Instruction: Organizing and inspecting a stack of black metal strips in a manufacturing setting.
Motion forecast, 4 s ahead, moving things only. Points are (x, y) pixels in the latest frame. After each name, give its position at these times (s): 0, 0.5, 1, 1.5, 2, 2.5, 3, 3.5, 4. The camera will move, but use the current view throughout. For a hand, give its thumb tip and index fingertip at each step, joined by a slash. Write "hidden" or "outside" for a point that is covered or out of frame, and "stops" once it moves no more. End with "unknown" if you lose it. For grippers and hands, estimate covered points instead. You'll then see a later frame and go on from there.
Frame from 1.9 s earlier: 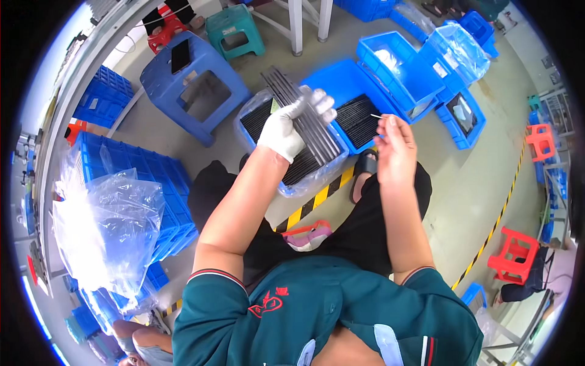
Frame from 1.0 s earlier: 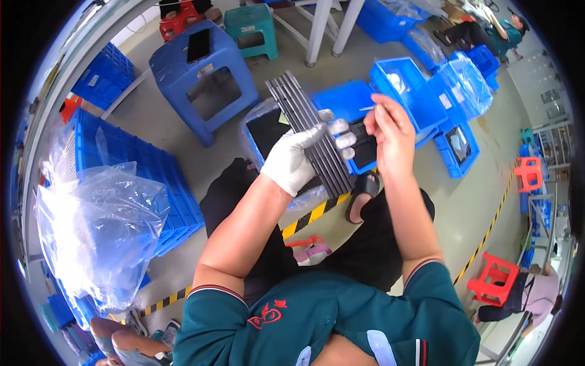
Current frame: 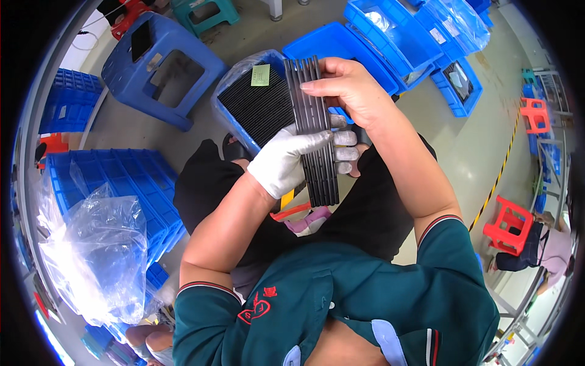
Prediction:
bundle of black metal strips: (314, 131) (312, 132) (315, 133) (310, 129) (309, 128) (309, 128) (293, 121) stops
small thin metal pick tool: hidden hidden hidden hidden hidden hidden (316, 77) (310, 83) (302, 97)
left hand: (331, 131)/(345, 121) (328, 130)/(344, 119) (330, 136)/(349, 121) (324, 128)/(341, 118) (324, 129)/(338, 118) (323, 130)/(336, 116) (310, 119)/(320, 105) (310, 117)/(318, 106) (308, 117)/(316, 102)
right hand: (303, 85)/(300, 78) (301, 84)/(299, 77) (298, 87)/(298, 76) (306, 74)/(302, 69) (305, 80)/(302, 74) (305, 80)/(300, 72) (322, 73)/(311, 69) (310, 83)/(305, 75) (304, 95)/(309, 85)

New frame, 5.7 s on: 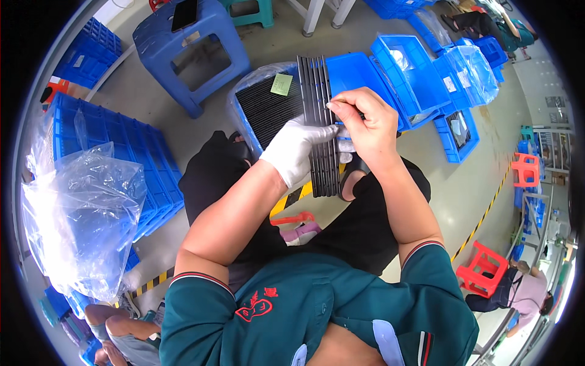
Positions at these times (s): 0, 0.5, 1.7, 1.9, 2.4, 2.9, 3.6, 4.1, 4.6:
bundle of black metal strips: (320, 125) (321, 126) (323, 127) (323, 127) (322, 127) (321, 129) (308, 115) (300, 111) (299, 113)
small thin metal pick tool: (329, 104) hidden hidden hidden hidden hidden (335, 104) (327, 116) (316, 122)
left hand: (332, 127)/(339, 115) (330, 127)/(335, 116) (336, 128)/(343, 114) (336, 129)/(344, 114) (335, 127)/(342, 116) (333, 130)/(337, 121) (318, 103)/(329, 99) (298, 87)/(315, 88) (303, 95)/(316, 92)
right hand: (332, 105)/(338, 102) (324, 115)/(331, 109) (331, 108)/(334, 102) (330, 108)/(334, 102) (331, 112)/(335, 106) (317, 121)/(321, 113) (341, 106)/(346, 100) (333, 116)/(338, 111) (322, 123)/(328, 116)

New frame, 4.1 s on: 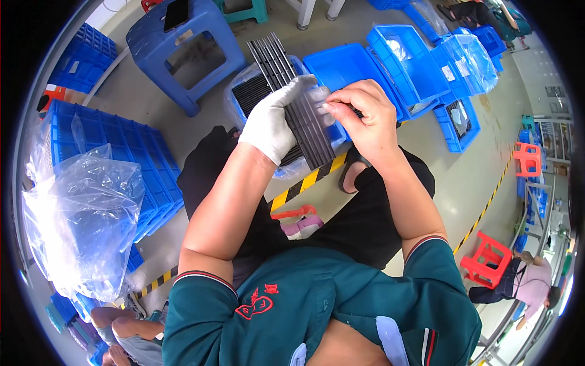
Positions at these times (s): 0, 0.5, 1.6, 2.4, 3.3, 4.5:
small thin metal pick tool: (323, 106) (311, 112) (308, 113) hidden hidden hidden
right hand: (329, 107)/(333, 101) (318, 113)/(324, 106) (315, 112)/(322, 104) (308, 118)/(312, 109) (315, 105)/(320, 100) (312, 110)/(316, 104)

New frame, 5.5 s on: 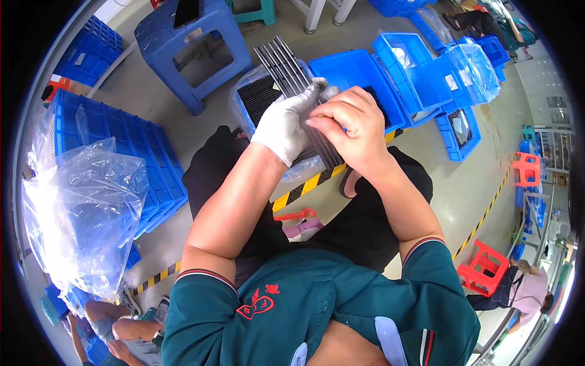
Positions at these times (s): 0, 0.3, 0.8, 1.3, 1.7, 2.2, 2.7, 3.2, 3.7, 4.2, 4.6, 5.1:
bundle of black metal strips: (301, 103) (303, 104) (305, 98) (327, 123) (346, 92) (345, 88) (344, 86) (346, 90) (348, 91) (348, 91) hidden hidden
small thin metal pick tool: hidden hidden hidden hidden (409, 183) (430, 169) (428, 166) (429, 168) (428, 167) (430, 167) (432, 174) (417, 182)
left hand: (310, 86)/(324, 84) (312, 85)/(322, 84) (314, 89)/(324, 86) (334, 117)/(337, 117) (352, 97)/(350, 96) (343, 88)/(341, 87) (348, 90)/(344, 83) (348, 93)/(348, 87) (354, 104)/(355, 94) (363, 120)/(365, 112) (368, 121)/(368, 113) (313, 137)/(312, 130)
right hand: (314, 122)/(319, 113) (319, 119)/(323, 112) (313, 127)/(315, 120) (360, 172)/(370, 162) (407, 191)/(417, 178) (433, 173)/(436, 169) (431, 170)/(434, 167) (431, 172)/(434, 168) (432, 172)/(434, 167) (433, 172)/(436, 167) (434, 178)/(436, 172) (417, 189)/(420, 180)

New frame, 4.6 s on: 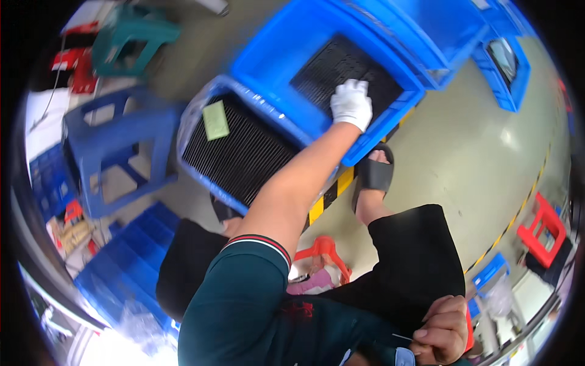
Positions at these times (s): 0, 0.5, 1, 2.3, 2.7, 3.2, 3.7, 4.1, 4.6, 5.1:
bundle of black metal strips: hidden hidden hidden (270, 166) (261, 170) (235, 265) (190, 338) (227, 356) (274, 337) (242, 335)
small thin metal pick tool: (406, 338) (362, 360) (345, 361) (354, 359) (354, 359) hidden hidden hidden hidden (176, 327)
left hand: (361, 99)/(357, 85) (283, 177)/(277, 169) (268, 195)/(259, 178) (253, 162)/(251, 160) (255, 176)/(257, 172) (236, 265)/(243, 247) outside/(205, 365) outside/(256, 355) (268, 344)/(300, 334) (256, 350)/(272, 332)
right hand: (405, 346)/(418, 331) outside/(369, 357) outside/(350, 359) (349, 363)/(361, 357) (352, 359)/(360, 357) (371, 329)/(369, 317) (281, 348)/(259, 330) (269, 365)/(255, 343) (221, 322)/(219, 309) (173, 340)/(165, 323)

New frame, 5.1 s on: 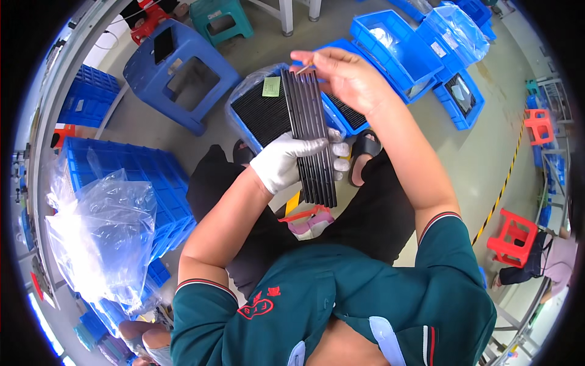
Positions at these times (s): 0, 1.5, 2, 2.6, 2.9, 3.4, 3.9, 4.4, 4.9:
bundle of black metal strips: (311, 136) (318, 149) (318, 148) (319, 149) (317, 149) (316, 148) stops
small thin metal pick tool: (303, 70) (287, 86) (287, 85) (292, 87) (288, 87) (288, 86) (288, 86) (294, 79) (288, 81)
right hand: (317, 57)/(306, 59) (293, 84)/(288, 80) (292, 83)/(287, 77) (298, 81)/(292, 77) (295, 81)/(291, 78) (295, 81)/(292, 78) (293, 79)/(294, 78) (296, 72)/(295, 71) (293, 75)/(293, 71)

